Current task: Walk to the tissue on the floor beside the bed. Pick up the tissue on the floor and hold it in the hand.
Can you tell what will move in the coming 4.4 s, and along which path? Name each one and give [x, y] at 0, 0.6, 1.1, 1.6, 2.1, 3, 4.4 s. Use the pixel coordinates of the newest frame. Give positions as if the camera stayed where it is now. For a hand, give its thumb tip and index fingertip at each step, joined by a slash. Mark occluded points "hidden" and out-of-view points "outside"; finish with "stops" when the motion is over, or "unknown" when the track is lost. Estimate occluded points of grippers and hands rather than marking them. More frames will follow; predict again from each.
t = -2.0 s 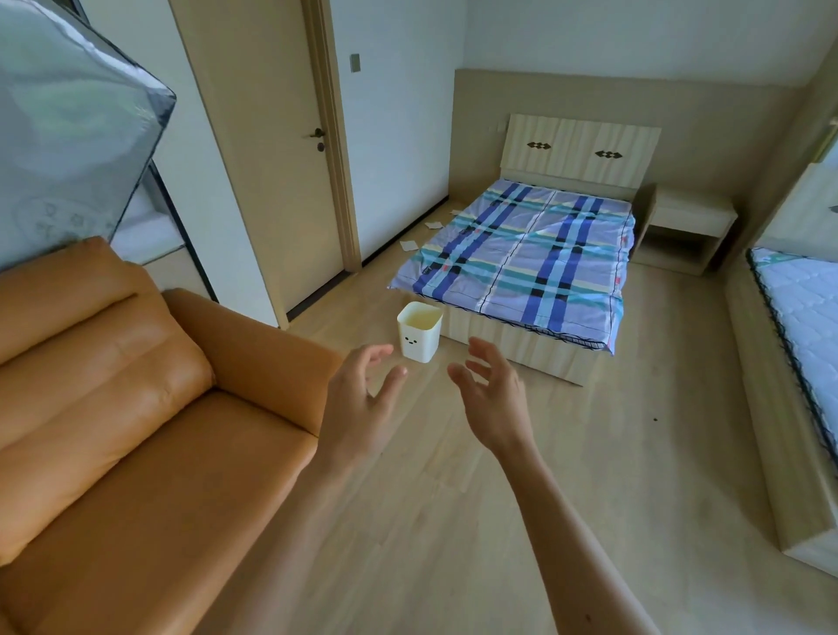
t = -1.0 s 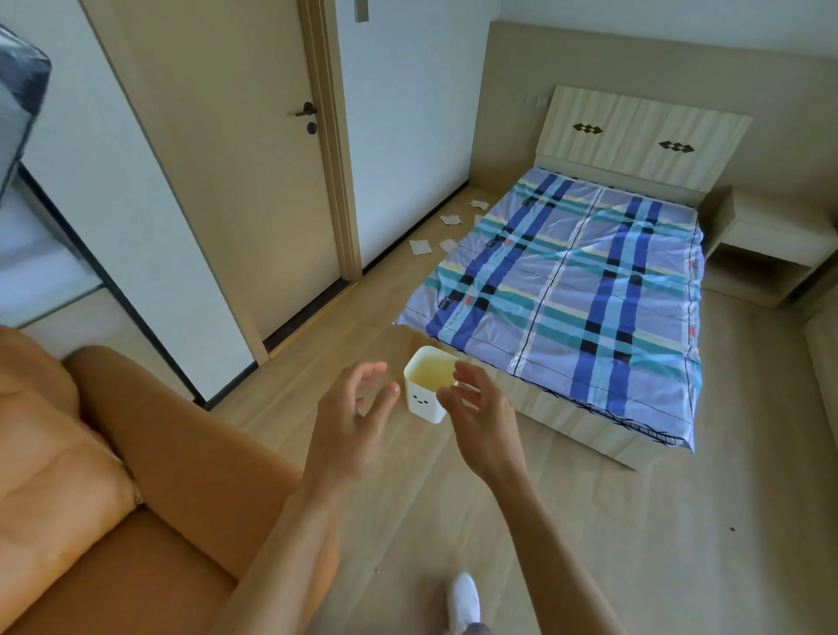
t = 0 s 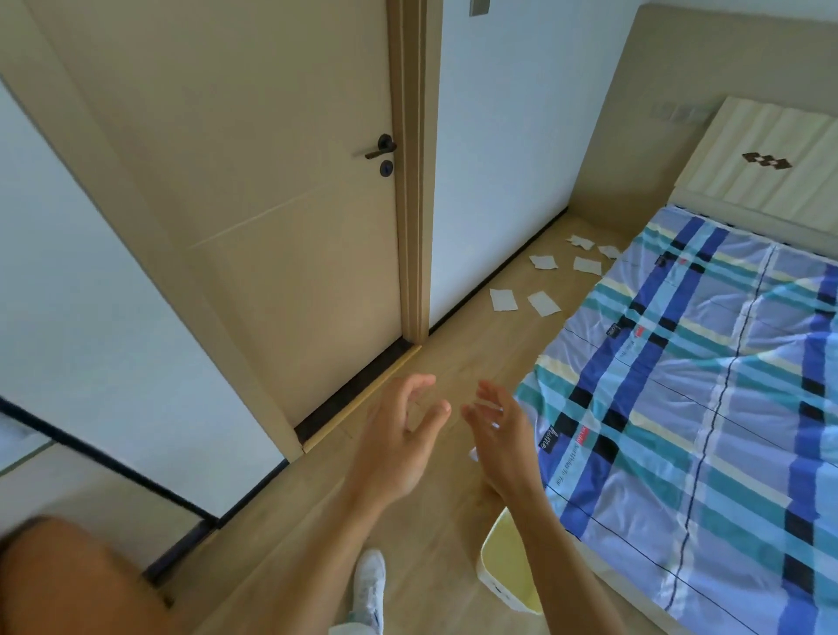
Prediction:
white tissue: [503, 300] [503, 300] [503, 300] [503, 300] [503, 300] [503, 300] [530, 272]
left hand: [444, 400]/[439, 376] [481, 234]/[482, 227] [532, 172]/[532, 171] [569, 150]/[567, 154] [574, 163]/[571, 166] [518, 288]/[515, 287] [532, 269]/[530, 270]
right hand: [464, 403]/[477, 378] [496, 245]/[510, 240] [554, 182]/[567, 183] [587, 153]/[596, 157] [593, 161]/[597, 165] [540, 278]/[542, 278] [534, 297]/[534, 294]

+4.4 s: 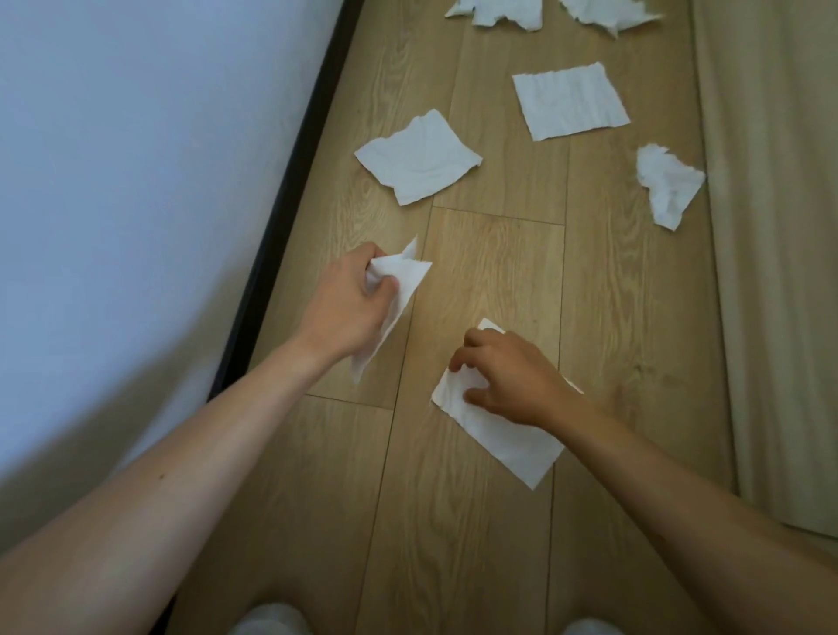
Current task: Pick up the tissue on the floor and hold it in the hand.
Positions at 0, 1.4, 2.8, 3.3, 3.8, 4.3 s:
white tissue: [392, 295] outside outside [586, 105] [559, 49] [530, 5]
white tissue: [669, 185] [669, 185] [654, 176] [645, 178] outside [599, 24]
left hand: [394, 272]/[389, 278] [407, 9]/outside [596, 4]/outside [567, 108]/[599, 87] [545, 50]/[542, 49] outside/[513, 2]
right hand: [460, 386]/[450, 362] [542, 41]/[532, 43] [651, 180]/[653, 171] [660, 171]/[651, 168] outside [589, 16]/[584, 16]

